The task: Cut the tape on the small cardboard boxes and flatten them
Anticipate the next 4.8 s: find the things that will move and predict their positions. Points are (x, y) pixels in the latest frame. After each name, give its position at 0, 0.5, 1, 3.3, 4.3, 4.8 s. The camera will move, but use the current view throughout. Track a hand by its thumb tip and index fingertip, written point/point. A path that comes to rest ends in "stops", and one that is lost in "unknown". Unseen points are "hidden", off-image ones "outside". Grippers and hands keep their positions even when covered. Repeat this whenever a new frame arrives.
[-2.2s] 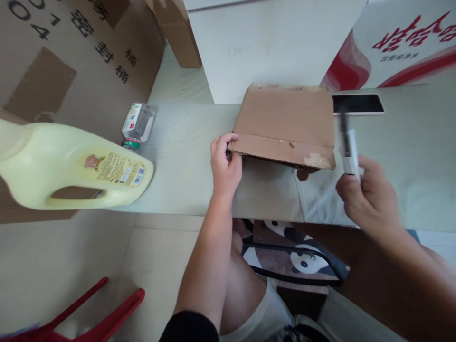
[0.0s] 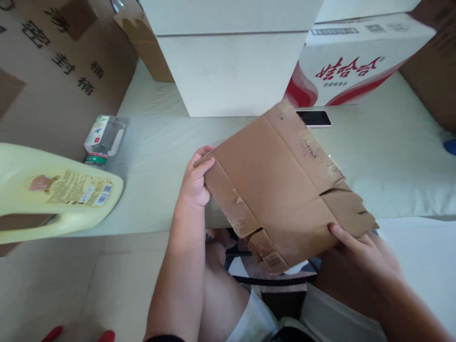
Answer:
small brown cardboard box: (281, 190) (348, 124) (421, 52) stops
small brown cardboard box with printed tape seam: hidden hidden hidden (212, 171) (264, 158) (294, 149)
left hand: (218, 158)/(211, 149) (233, 155)/(233, 155) (226, 149)/(226, 153) (117, 169)/(149, 152) unknown

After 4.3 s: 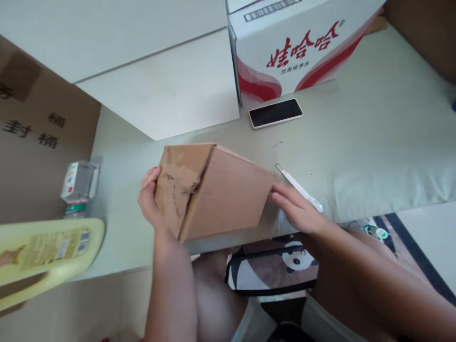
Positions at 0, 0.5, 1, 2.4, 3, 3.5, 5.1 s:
white utility knife: (300, 188) (300, 188) (300, 188) hidden (284, 276) (303, 283) (324, 224)
small brown cardboard box with printed tape seam: (210, 190) (236, 178) (225, 196) (226, 195) (226, 196) (227, 196) (235, 202)
right hand: (268, 196)/(251, 187) (275, 209)/(263, 178) (260, 223)/(256, 202) unknown

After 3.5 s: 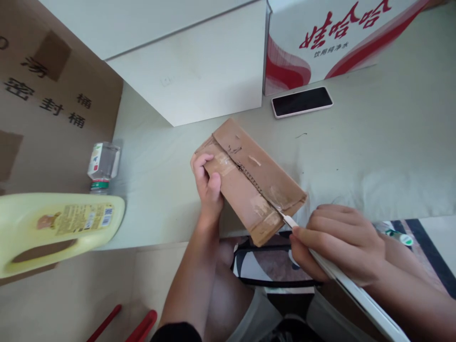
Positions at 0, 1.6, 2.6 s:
white utility knife: (335, 273) (362, 216) (298, 199)
small brown cardboard box with printed tape seam: (249, 181) (257, 189) (254, 162)
left hand: (216, 174)/(212, 160) (219, 177)/(216, 162) (206, 163)/(214, 163)
right hand: (292, 228)/(296, 247) (369, 211)/(357, 223) (294, 180)/(282, 175)

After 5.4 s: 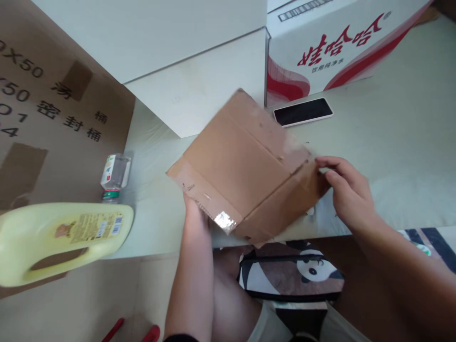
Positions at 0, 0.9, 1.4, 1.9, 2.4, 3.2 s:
small brown cardboard box with printed tape seam: (246, 171) (273, 162) (281, 157) (298, 153) (291, 164) (296, 160)
left hand: (190, 170)/(201, 169) (215, 165)/(216, 164) (233, 160)/(234, 158) (241, 172)/(242, 167) (236, 196)/(232, 193) (240, 198)/(235, 192)
right hand: (322, 170)/(315, 159) (304, 184)/(301, 173) (322, 168)/(317, 162) (332, 168)/(330, 162) (323, 175)/(316, 171) (332, 188)/(324, 181)

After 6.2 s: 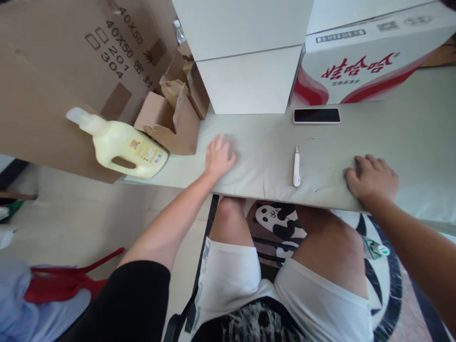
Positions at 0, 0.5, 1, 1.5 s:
small brown cardboard box with notched flaps: (170, 123) (183, 121) (283, 142) (275, 143)
left hand: (232, 155)/(231, 144) (200, 133)/(197, 137) (263, 170)/(296, 138) (261, 117)/(263, 99)

